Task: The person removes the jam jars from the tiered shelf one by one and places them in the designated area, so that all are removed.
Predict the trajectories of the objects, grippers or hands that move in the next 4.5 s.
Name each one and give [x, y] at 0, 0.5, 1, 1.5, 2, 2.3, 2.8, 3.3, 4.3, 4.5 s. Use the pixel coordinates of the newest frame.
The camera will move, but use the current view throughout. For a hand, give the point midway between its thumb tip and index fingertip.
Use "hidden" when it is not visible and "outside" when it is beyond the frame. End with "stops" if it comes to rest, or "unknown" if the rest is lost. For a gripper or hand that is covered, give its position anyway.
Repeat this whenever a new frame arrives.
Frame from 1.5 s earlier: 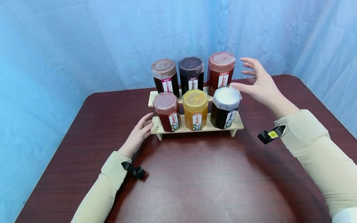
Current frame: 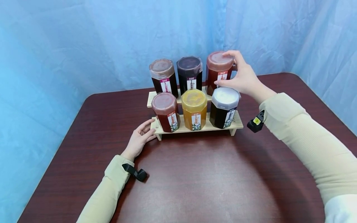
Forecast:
red jam jar: [219, 72] [219, 72] [221, 72] [236, 67] [250, 70] [259, 72] [264, 84] [264, 93] [274, 98] [277, 98]
right hand: [221, 69] [221, 67] [223, 66] [239, 63] [253, 65] [262, 68] [267, 79] [267, 87] [277, 93] [281, 93]

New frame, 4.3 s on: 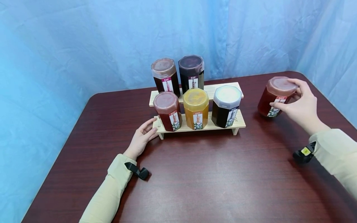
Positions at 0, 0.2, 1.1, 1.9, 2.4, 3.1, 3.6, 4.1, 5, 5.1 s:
red jam jar: [276, 97] [280, 97] [293, 95] [310, 96] [316, 94] stops
right hand: [281, 92] [285, 92] [298, 89] [317, 90] [324, 89] [325, 87] unknown

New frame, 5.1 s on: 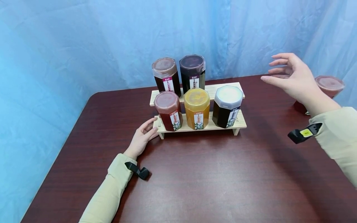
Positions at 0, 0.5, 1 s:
right hand: [268, 68] [247, 67] unknown

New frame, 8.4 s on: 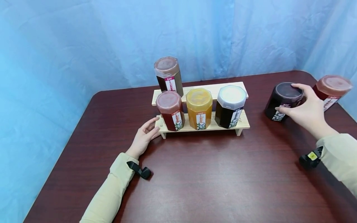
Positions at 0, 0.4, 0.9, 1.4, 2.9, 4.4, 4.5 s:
dark purple jam jar: [283, 102] [286, 101] [286, 101] [286, 101] [295, 98] stops
right hand: [286, 95] [290, 95] [289, 96] [291, 96] [303, 93] [310, 94] [309, 94]

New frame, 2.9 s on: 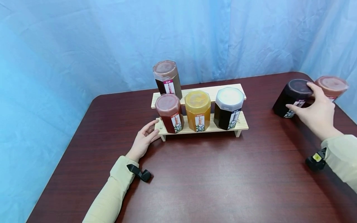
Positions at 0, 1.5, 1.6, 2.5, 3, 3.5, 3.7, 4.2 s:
right hand: [301, 94] [307, 94] [307, 95] [274, 96] [252, 81] [222, 72] [209, 71] unknown

